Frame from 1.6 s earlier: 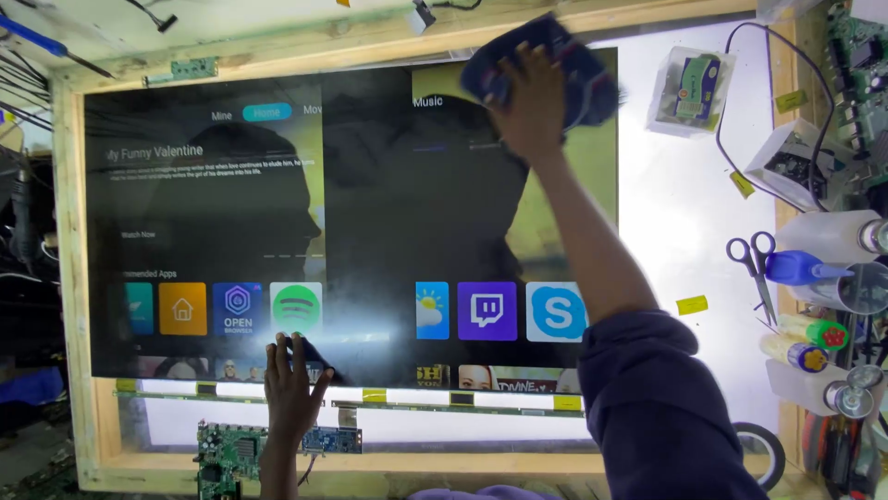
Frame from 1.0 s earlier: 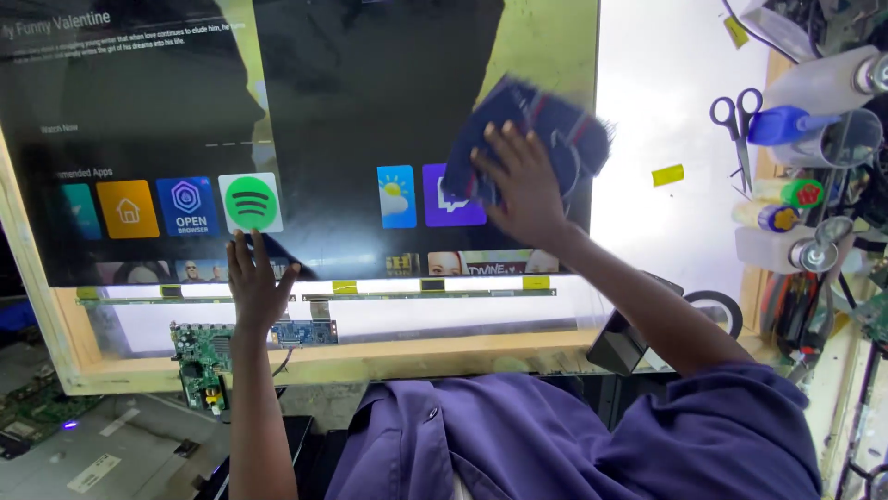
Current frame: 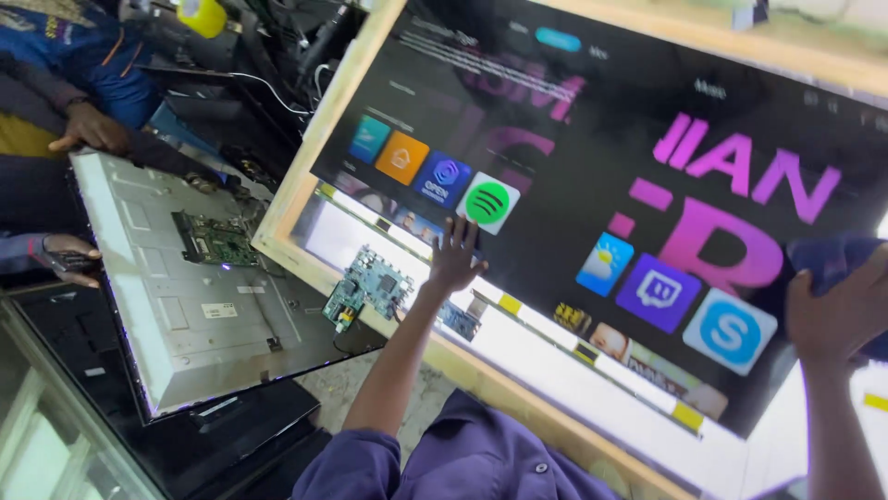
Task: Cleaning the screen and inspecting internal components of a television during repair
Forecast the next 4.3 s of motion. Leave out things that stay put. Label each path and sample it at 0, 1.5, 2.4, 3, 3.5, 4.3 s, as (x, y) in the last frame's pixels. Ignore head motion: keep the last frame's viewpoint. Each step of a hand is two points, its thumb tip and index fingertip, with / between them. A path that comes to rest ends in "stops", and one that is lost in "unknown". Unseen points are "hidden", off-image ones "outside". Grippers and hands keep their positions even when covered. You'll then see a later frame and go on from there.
dark blue striped cloth: (839, 278) (856, 286) stops
television LCD panel: (590, 201) (590, 201) (590, 201) (575, 163) (579, 161) (572, 139)
left hand: (487, 265)/(473, 221) (488, 262)/(471, 221) (445, 278)/(432, 249) (339, 340)/(341, 339) (330, 349)/(332, 355) (335, 345)/(340, 349)
right hand: (797, 277)/(866, 244) (508, 266)/(518, 219) (509, 274)/(520, 230) (510, 279)/(521, 231) (505, 279)/(517, 231) (509, 289)/(518, 236)

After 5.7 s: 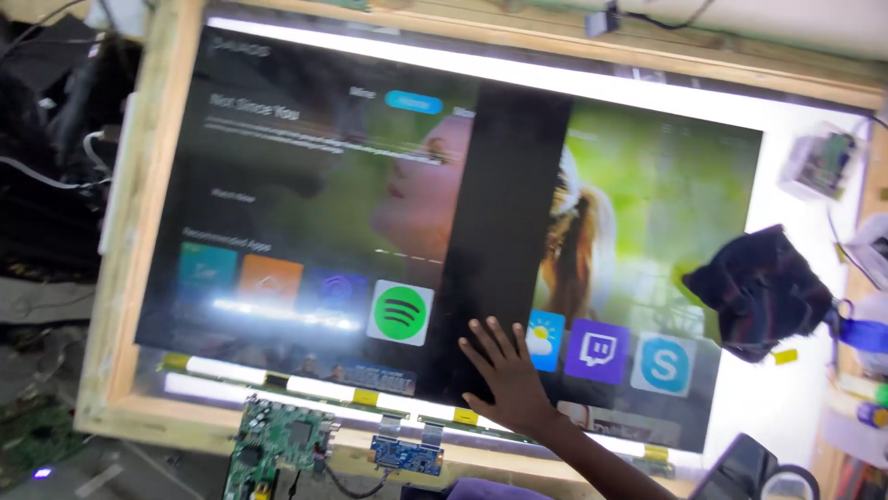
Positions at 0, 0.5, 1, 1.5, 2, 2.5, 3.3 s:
right hand: (463, 395)/(458, 342) (470, 391)/(464, 342) (479, 401)/(472, 359) stops

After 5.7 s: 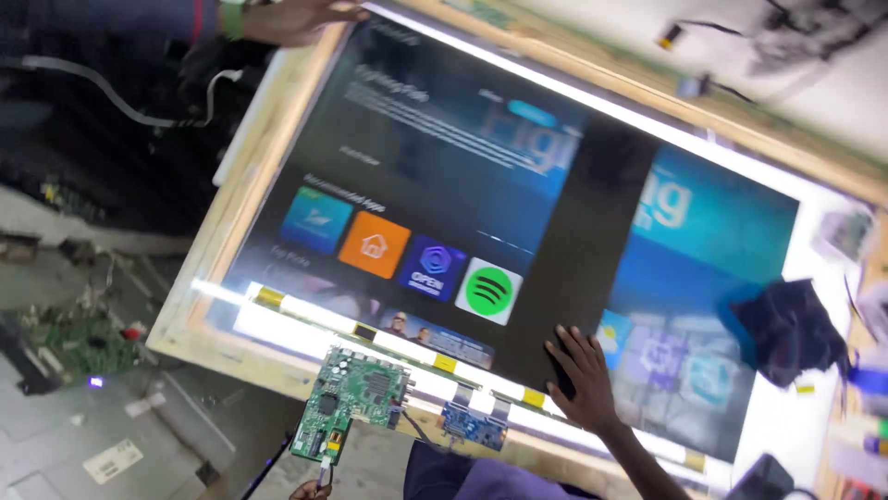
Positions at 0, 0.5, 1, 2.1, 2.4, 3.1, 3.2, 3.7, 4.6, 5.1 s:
right hand: (548, 382)/(547, 345) (568, 395)/(565, 362) (564, 449)/(558, 423) (560, 445)/(556, 420) (561, 444)/(561, 425) (563, 440)/(561, 426) (561, 441)/(560, 425) (553, 437)/(547, 419) stops

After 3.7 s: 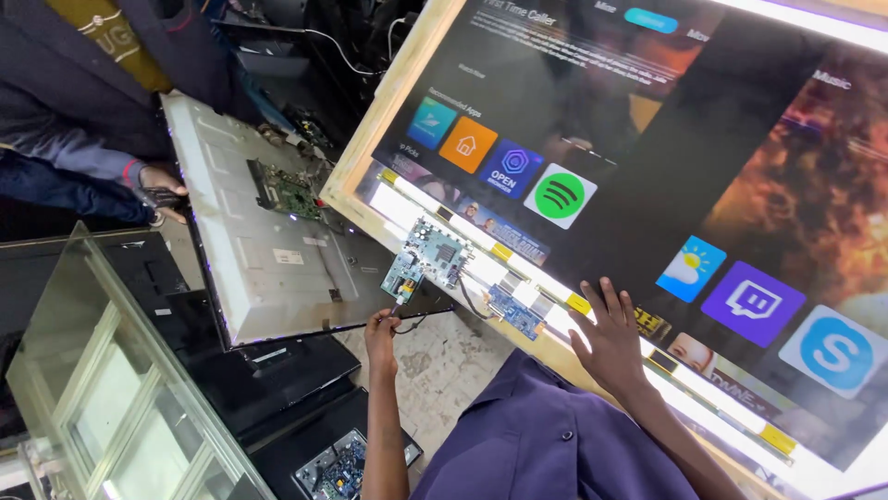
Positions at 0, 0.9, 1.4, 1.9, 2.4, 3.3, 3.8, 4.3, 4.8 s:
left hand: (392, 320)/(390, 312) (391, 323)/(388, 314) (390, 323)/(388, 315) (391, 323)/(389, 315) (391, 321)/(387, 314) (385, 320)/(381, 314) (383, 317)/(373, 317) (397, 343)/(408, 349) (481, 315)/(493, 317)
right hand: (573, 331)/(573, 315) (572, 332)/(570, 319) (568, 327)/(567, 316) (570, 329)/(568, 316) (576, 387)/(581, 400) (567, 383)/(578, 391) stops

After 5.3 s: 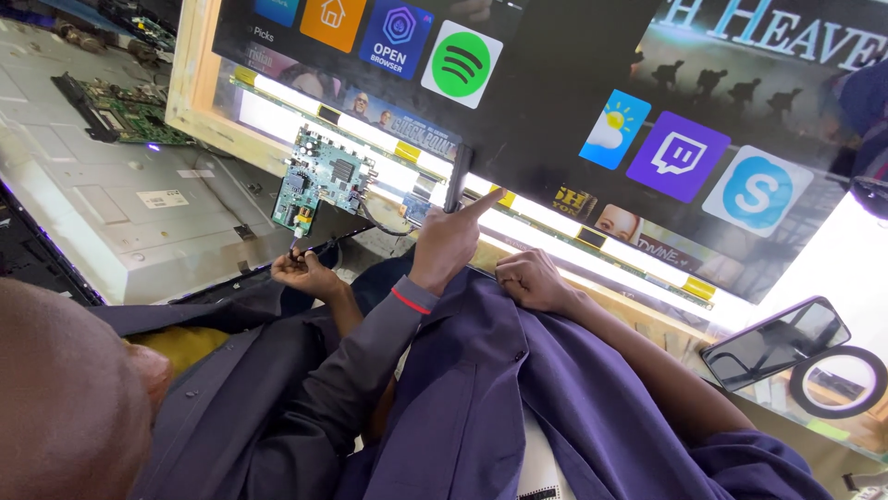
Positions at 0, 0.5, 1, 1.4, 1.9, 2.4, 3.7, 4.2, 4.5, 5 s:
left hand: (431, 213)/(500, 207) (419, 215)/(487, 207) (417, 220)/(481, 212) (411, 220)/(472, 211) (397, 219)/(460, 206) (403, 208)/(455, 194) (428, 217)/(481, 211) (429, 220)/(485, 216) (432, 222)/(492, 219) (431, 220)/(484, 216)

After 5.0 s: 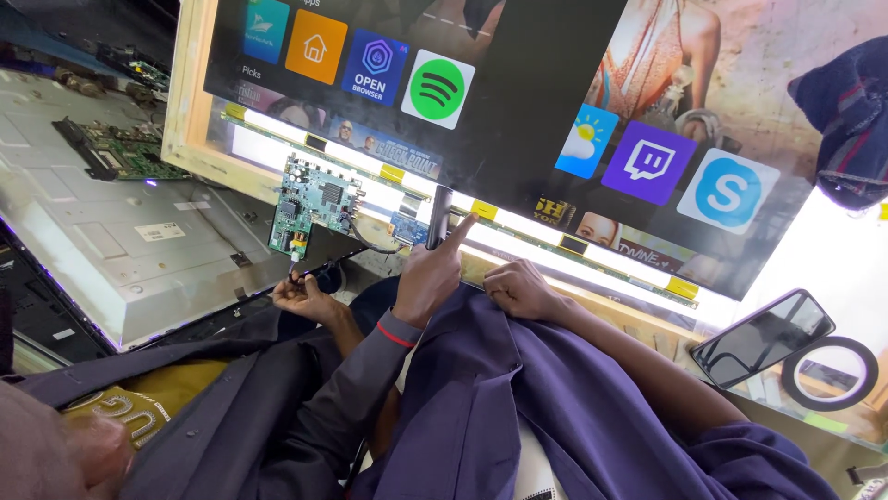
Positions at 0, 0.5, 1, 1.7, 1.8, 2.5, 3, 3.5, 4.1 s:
green main circuit board with power lead: (314, 203) (314, 202) (315, 202) (315, 199) (317, 200) (323, 210) (301, 218) (292, 223) (290, 222)
left hand: (416, 237)/(468, 230) (419, 237)/(477, 233) (425, 236)/(480, 232) (412, 240)/(467, 233) (408, 239)/(462, 231) (228, 338)/(227, 331) (307, 282)/(295, 285) (296, 289)/(285, 290) (293, 290)/(284, 291)
right hand: (490, 295)/(501, 299) (490, 295)/(501, 299) (490, 295)/(503, 298) (491, 294)/(503, 298) (492, 293)/(504, 298) (496, 268)/(496, 283) (508, 229)/(512, 231) (504, 229)/(508, 230) (502, 233)/(505, 230)

